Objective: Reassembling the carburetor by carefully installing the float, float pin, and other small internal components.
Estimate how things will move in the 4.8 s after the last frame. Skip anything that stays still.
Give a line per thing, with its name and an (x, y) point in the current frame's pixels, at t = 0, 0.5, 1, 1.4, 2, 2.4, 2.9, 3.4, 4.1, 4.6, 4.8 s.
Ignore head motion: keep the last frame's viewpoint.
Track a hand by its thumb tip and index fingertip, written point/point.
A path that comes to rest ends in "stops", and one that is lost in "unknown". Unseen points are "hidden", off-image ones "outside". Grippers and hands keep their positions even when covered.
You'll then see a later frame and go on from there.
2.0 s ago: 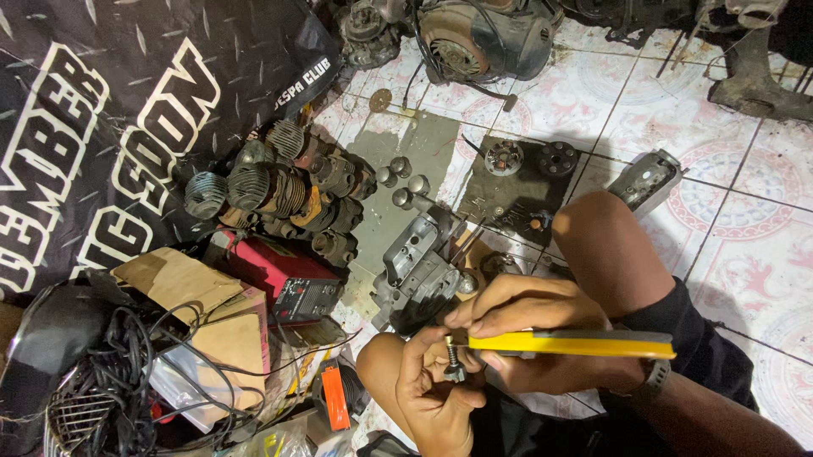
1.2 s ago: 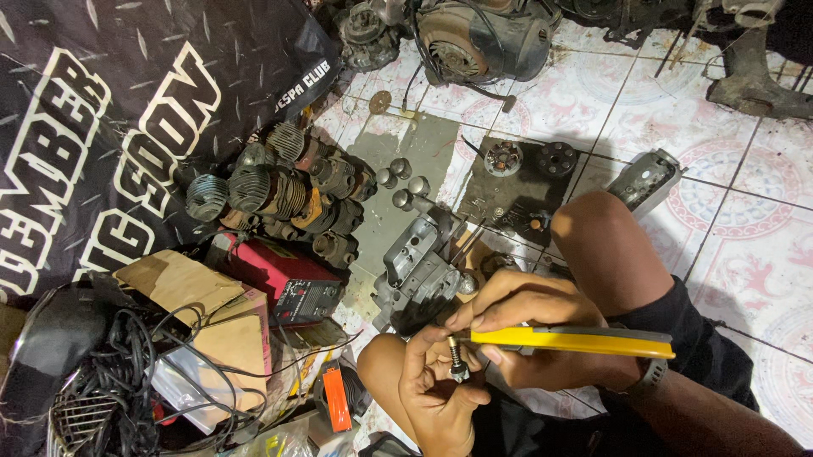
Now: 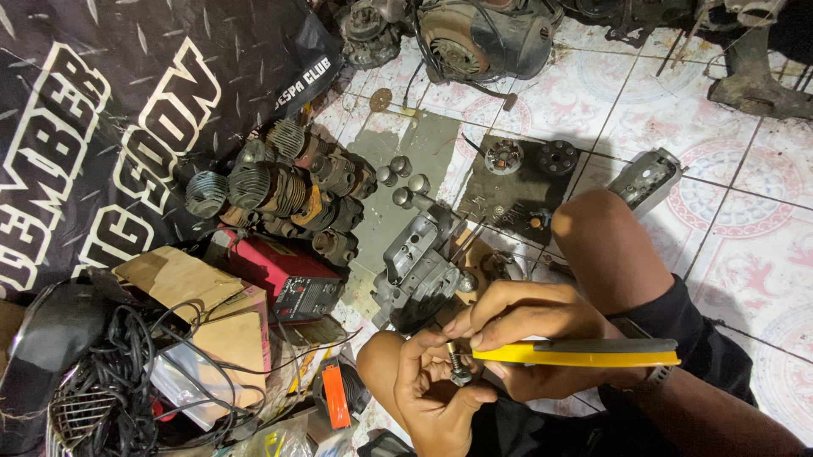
yellow and gray utility knife: (574, 354) (577, 365) (581, 357) (568, 364) (564, 363) (558, 370) (561, 367) (565, 368) (572, 378) (574, 370) (577, 366)
small metal carburetor plunger with spring: (457, 364) (459, 365) (451, 359) (450, 355) (447, 352) (443, 350) (442, 348) (443, 348) (451, 355) stops
left hand: (495, 389)/(442, 342) (495, 379)/(443, 340) (479, 364)/(428, 350) (472, 359)/(445, 364) (462, 354)/(444, 362) (465, 356)/(438, 360) (463, 361)/(435, 356) (445, 364)/(432, 347) (437, 357)/(450, 328) (438, 351)/(457, 344) (437, 351)/(461, 347)
right hand: (495, 376)/(478, 349) (502, 380)/(476, 356) (494, 374)/(476, 350) (478, 368)/(463, 349) (471, 355)/(458, 347) (466, 355)/(453, 351) (470, 350)/(455, 346) (472, 339)/(468, 348) (477, 370)/(467, 355) (480, 378)/(468, 353) (494, 375)/(475, 351)

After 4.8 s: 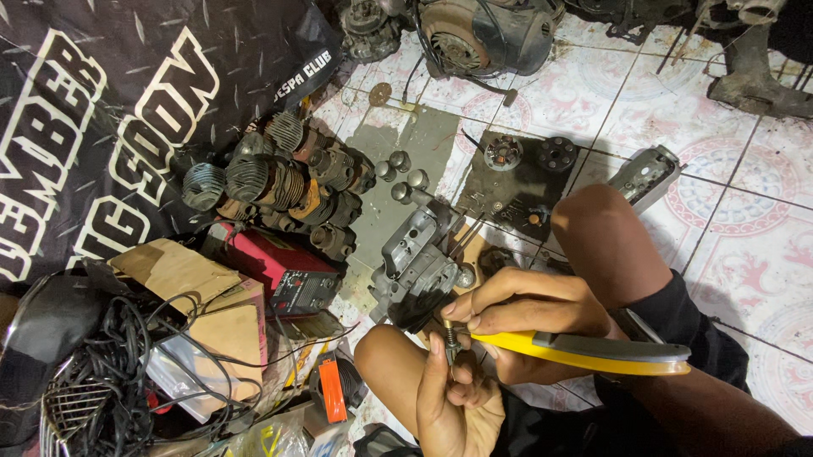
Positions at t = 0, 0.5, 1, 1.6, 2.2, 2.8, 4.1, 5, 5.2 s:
left hand: (435, 343)/(459, 339) (438, 343)/(468, 343) (437, 344)/(469, 348) (446, 355)/(444, 360) (451, 358)/(439, 353) (460, 353)/(438, 343) (456, 345)/(459, 354) (446, 347)/(457, 353) (447, 347)/(457, 351)
right hand: (495, 361)/(475, 338) (501, 365)/(475, 331) (505, 373)/(473, 336) (458, 353)/(464, 341) (492, 358)/(478, 335) (479, 340)/(471, 334) stops

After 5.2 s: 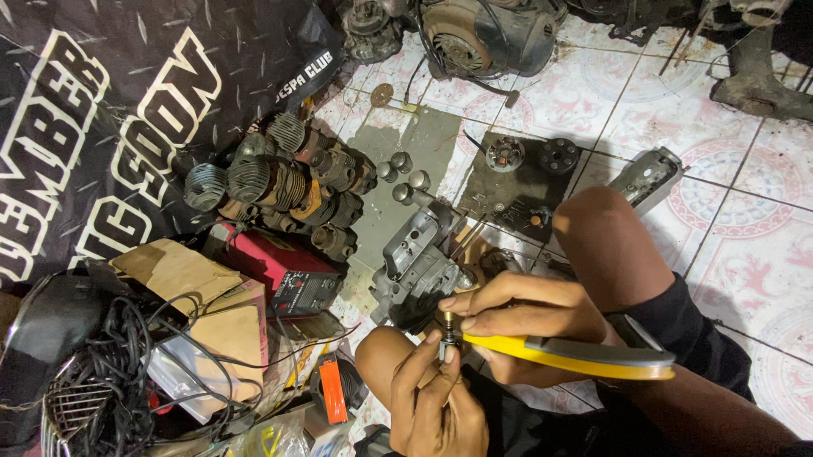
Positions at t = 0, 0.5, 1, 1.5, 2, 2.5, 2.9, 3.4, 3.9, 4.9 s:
yellow and gray utility knife: (568, 355) (565, 357) (561, 357) (585, 349) (563, 340) (566, 340) (564, 390) (555, 400) (557, 406) (549, 371)
small metal carburetor plunger with spring: (450, 335) (444, 336) (443, 336) (443, 351) (444, 354) (442, 364) (439, 371) (437, 369) (439, 368) (438, 346)
left hand: (449, 350)/(459, 354) (444, 349)/(459, 361) (450, 350)/(436, 356) (441, 357)/(429, 357) (443, 351)/(439, 342) (452, 354)/(436, 347) (455, 357)/(435, 352) (452, 356)/(434, 349) (461, 355)/(434, 351) (450, 342)/(433, 339)
right hand: (479, 340)/(465, 336) (478, 346)/(465, 338) (475, 350)/(459, 336) (492, 363)/(483, 338) (468, 353)/(465, 338) (470, 356)/(465, 335) (473, 379)/(467, 358) (466, 379)/(458, 354) (471, 391)/(460, 360) (463, 362)/(458, 344)

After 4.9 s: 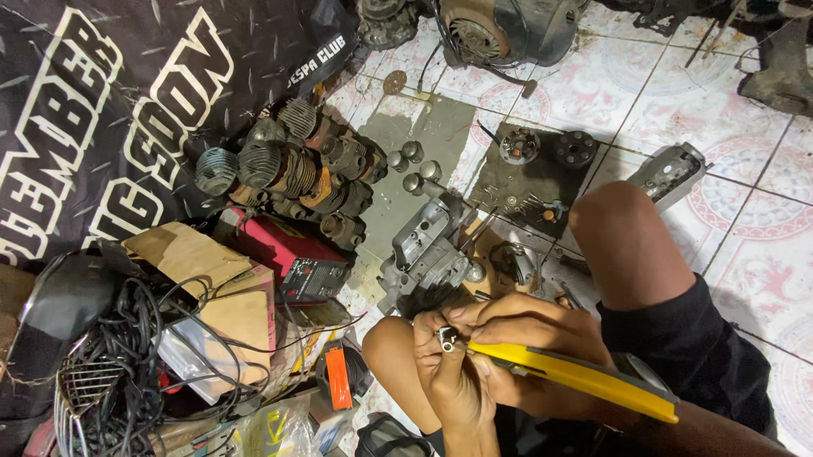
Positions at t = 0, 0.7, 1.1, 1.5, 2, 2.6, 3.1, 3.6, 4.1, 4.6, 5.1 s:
yellow and gray utility knife: (569, 372) (571, 372) (571, 374) (570, 373) (574, 367) (592, 350) (576, 333) (568, 367) (566, 381) (569, 375) (566, 373)
small metal carburetor plunger with spring: (448, 339) (450, 340) (450, 341) (452, 339) (456, 340) (445, 349) (449, 347) (447, 347) (447, 353) stops
left hand: (461, 336)/(443, 332) (455, 338)/(445, 336) (460, 339)/(445, 339) (463, 337)/(446, 337) (457, 337)/(448, 339) (444, 348)/(441, 331) (468, 348)/(446, 325) (468, 345)/(448, 332) (454, 345)/(446, 342) stops
right hand: (478, 358)/(473, 339) (479, 364)/(477, 341) (479, 366)/(477, 342) (479, 366)/(472, 346) (480, 359)/(473, 339) (495, 357)/(492, 330) (477, 351)/(475, 325) (468, 357)/(467, 342) (471, 375)/(467, 347) (470, 367)/(474, 342) (463, 367)/(467, 342)

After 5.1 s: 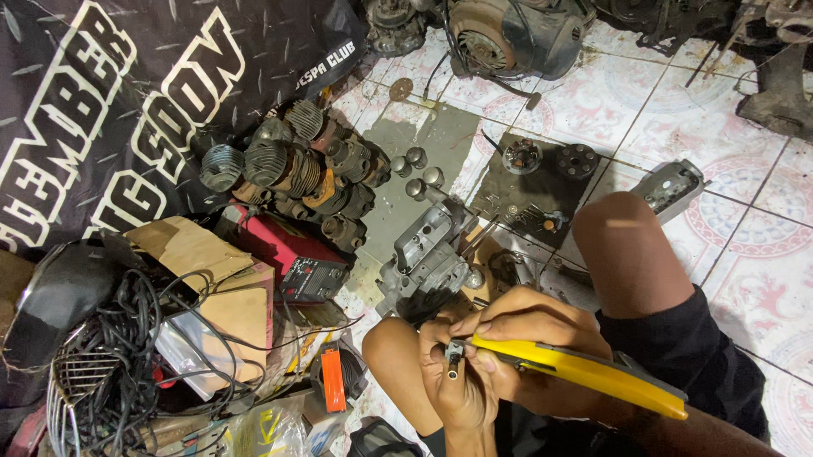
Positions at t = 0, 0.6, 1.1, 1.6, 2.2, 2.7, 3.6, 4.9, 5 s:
yellow and gray utility knife: (578, 367) (574, 380) (574, 393) (573, 405) (581, 401) (586, 387) (583, 382) (564, 371) (563, 376)
small metal carburetor plunger with spring: (453, 355) (452, 361) (450, 360) (447, 363) (451, 362) (449, 361) (447, 355) (446, 329) (446, 330)
left hand: (463, 348)/(452, 345) (456, 350)/(449, 348) (444, 352)/(451, 349) (445, 348)/(451, 352) (457, 353)/(449, 352) (464, 349)/(451, 355) (463, 350)/(451, 348) (443, 337)/(450, 318) (442, 336)/(452, 318)
right hand: (477, 358)/(481, 334) (474, 370)/(476, 344) (482, 372)/(476, 350) (476, 381)/(473, 362) (472, 370)/(484, 357) (474, 369)/(489, 346) (467, 362)/(483, 345) (474, 352)/(470, 329) (472, 357)/(471, 334)

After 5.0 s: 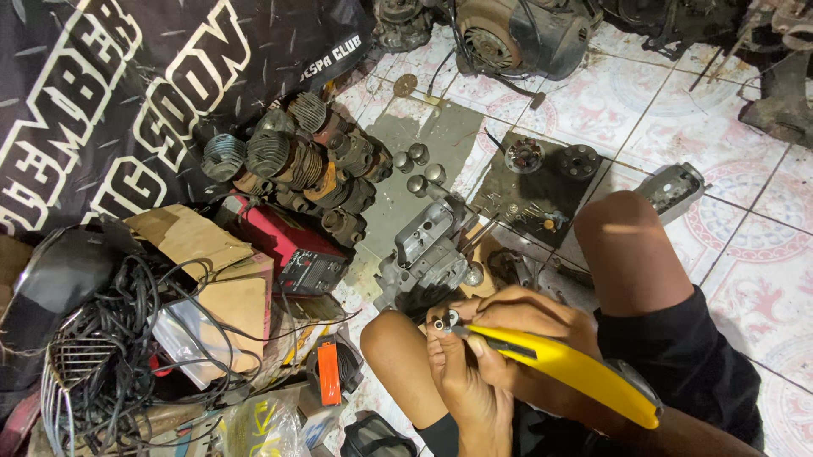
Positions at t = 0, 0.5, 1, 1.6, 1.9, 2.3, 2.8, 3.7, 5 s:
yellow and gray utility knife: (564, 364) (566, 360) (569, 363) (585, 357) (589, 343) (584, 340) (583, 352) (600, 349) (579, 375)
left hand: (442, 328)/(452, 310) (441, 327)/(455, 310) (443, 330)/(455, 312) (449, 334)/(457, 321) (454, 334)/(446, 321) (454, 333)/(452, 318) (453, 334)/(452, 322) (460, 336)/(445, 324) (466, 333)/(460, 324)
right hand: (475, 345)/(473, 323) (476, 341)/(473, 321) (479, 346)/(473, 327) (487, 342)/(484, 327) (489, 329)/(490, 315) (483, 333)/(485, 314) (486, 333)/(488, 325) (503, 329)/(504, 316) (495, 353)/(482, 327)

